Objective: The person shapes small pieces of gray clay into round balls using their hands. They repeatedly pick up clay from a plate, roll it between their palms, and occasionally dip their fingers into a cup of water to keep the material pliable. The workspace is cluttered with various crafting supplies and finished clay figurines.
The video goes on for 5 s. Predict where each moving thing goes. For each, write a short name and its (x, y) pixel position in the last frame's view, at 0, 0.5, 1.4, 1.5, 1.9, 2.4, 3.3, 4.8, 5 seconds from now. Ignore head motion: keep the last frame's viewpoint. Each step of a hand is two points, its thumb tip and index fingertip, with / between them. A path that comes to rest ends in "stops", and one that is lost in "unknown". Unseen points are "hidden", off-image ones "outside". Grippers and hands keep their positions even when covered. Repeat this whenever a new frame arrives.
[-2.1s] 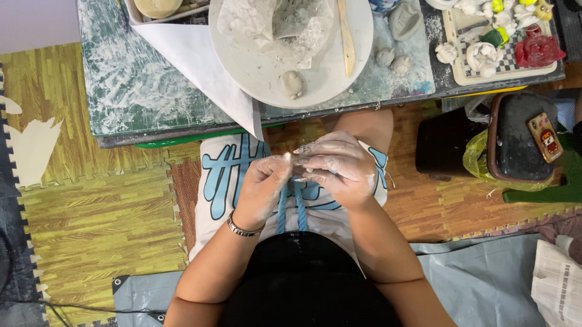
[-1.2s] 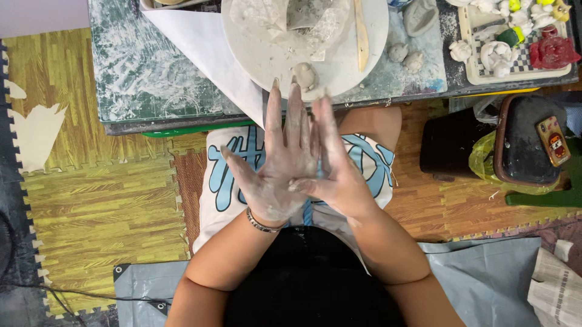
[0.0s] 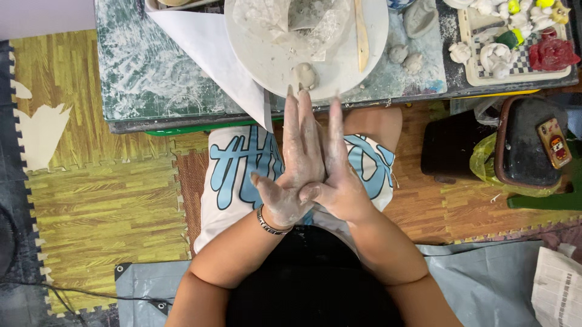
tiny gray clay piece: hidden hidden (304, 178) (307, 178) (328, 172) hidden hidden hidden hidden
left hand: (244, 178)/(296, 95) (248, 186)/(295, 104) (238, 144)/(301, 97) (240, 146)/(301, 98) (260, 136)/(322, 102) (324, 175)/(326, 146) (317, 183)/(324, 175) (184, 137)/(215, 137) (187, 139)/(213, 143)
right hand: (301, 193)/(336, 104) (343, 199)/(336, 103) (311, 198)/(306, 165) (305, 196)/(300, 165) (321, 167)/(315, 159) (350, 159)/(335, 163) (324, 200)/(325, 159) outside outside

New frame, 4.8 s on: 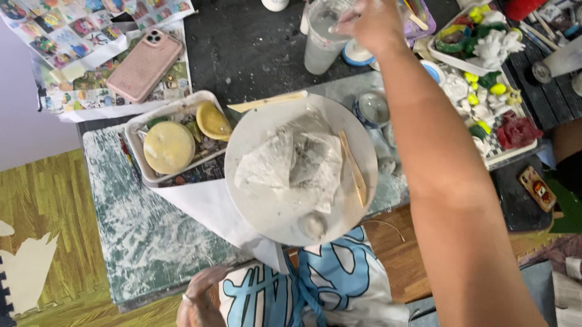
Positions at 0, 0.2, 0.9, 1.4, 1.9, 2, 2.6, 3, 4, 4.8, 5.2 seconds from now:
left hand: (191, 290)/(220, 270) (193, 282)/(218, 269) (207, 276)/(231, 265) (281, 250)/(284, 238) (283, 254)/(285, 249) (282, 251)/(286, 250) (294, 258)/(293, 255) (290, 257)/(294, 253) (300, 259)/(304, 255) (303, 268)/(305, 257) (291, 258)/(300, 256)

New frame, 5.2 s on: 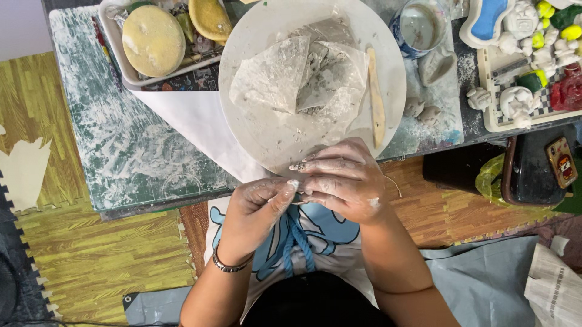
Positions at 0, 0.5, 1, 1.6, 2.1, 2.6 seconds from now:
tiny gray clay piece: hidden (338, 165) (335, 166) (319, 166) stops
left hand: (290, 191)/(299, 192) (285, 187)/(282, 168) (289, 186)/(285, 167) (297, 193)/(292, 169) stops
right hand: (302, 203)/(308, 183) (327, 170)/(336, 156) (322, 173)/(333, 157) (319, 172)/(316, 158) (318, 174)/(316, 149) (317, 175)/(320, 144)

